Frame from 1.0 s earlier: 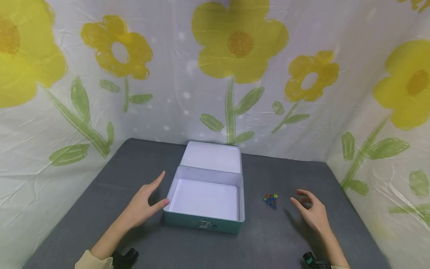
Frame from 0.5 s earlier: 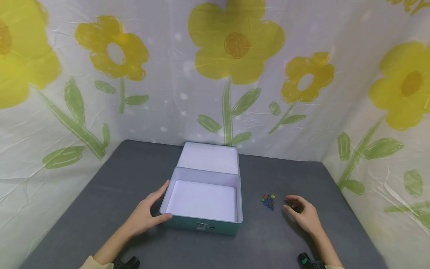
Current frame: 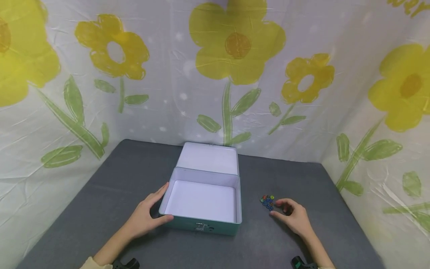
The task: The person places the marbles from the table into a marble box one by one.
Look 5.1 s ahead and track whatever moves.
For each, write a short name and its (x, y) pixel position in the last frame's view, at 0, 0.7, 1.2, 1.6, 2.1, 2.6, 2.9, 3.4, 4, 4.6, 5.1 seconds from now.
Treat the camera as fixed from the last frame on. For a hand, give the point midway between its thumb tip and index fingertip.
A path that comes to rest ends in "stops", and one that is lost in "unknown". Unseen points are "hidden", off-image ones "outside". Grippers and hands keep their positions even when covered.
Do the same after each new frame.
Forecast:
blue glass marble: (271, 209) (271, 209) (271, 208) (271, 208) (274, 202) (276, 191) (266, 187) (244, 181) (222, 176) (207, 179) (203, 183)
right hand: (269, 208) (268, 210) (268, 209) (267, 207) (271, 202) (272, 191) (262, 188) (241, 181) (220, 176) (204, 179) (200, 182)

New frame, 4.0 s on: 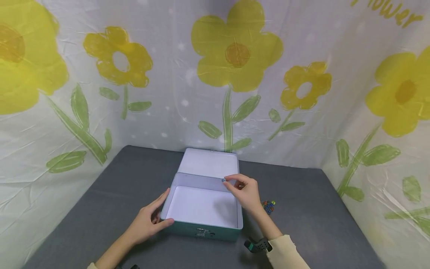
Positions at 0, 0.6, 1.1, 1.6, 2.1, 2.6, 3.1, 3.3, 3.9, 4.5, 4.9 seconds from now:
blue glass marble: (223, 180) (208, 183) (204, 187) (204, 197) stops
right hand: (221, 180) (205, 183) (201, 187) (207, 182) (239, 182) (264, 187) (271, 196) (272, 199) (270, 204) (267, 208) (268, 208)

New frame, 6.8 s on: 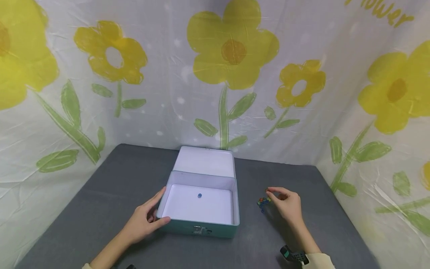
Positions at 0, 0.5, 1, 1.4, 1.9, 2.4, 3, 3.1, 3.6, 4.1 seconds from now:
reddish glass marble: (267, 190) (266, 181) (251, 180) (237, 177) (221, 178) (206, 179) (201, 183) (200, 185) (196, 201) (196, 201)
right hand: (263, 191) (261, 182) (247, 180) (234, 178) (217, 178) (203, 180) (197, 183) (197, 185) (196, 186) (204, 184)

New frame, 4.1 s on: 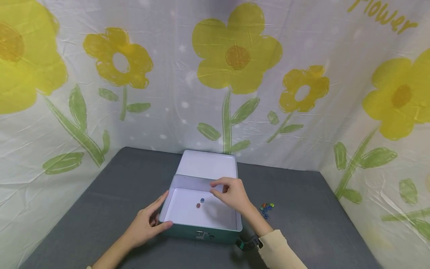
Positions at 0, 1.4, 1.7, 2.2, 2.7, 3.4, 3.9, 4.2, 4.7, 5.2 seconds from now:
blue glass marble: hidden hidden hidden hidden hidden hidden (266, 214) (269, 215) (272, 213) (273, 207)
right hand: (207, 187) (255, 194) (268, 196) (270, 205) (268, 208) (260, 210) (262, 214) (266, 214) (269, 212) (269, 205)

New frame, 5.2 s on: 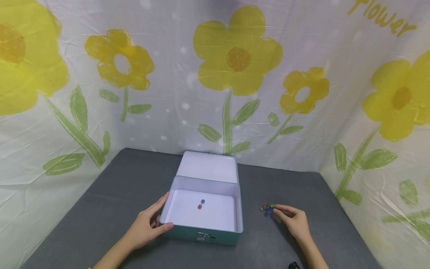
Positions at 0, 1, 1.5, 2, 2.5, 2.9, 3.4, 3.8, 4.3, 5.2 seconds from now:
blue glass marble: (273, 208) (256, 194) (242, 187) (227, 184) (209, 185) (199, 192) (201, 195) (180, 209) stops
right hand: (269, 207) (253, 193) (238, 187) (223, 182) (207, 183) (199, 190) (201, 191) (206, 186) (220, 184) (259, 194)

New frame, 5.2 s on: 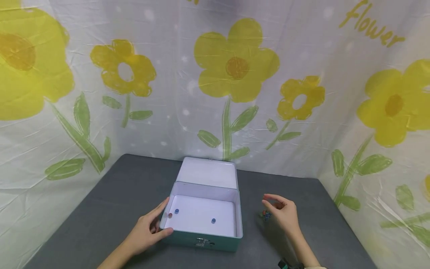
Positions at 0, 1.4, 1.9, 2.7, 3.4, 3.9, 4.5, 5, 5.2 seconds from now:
yellow-green glass marble: hidden (271, 214) (271, 212) (271, 210) (267, 204) (258, 197) (240, 188) (228, 184) (224, 183)
right hand: (258, 199) (266, 215) (267, 213) (266, 210) (263, 204) (254, 196) (236, 188) (225, 184) (220, 183)

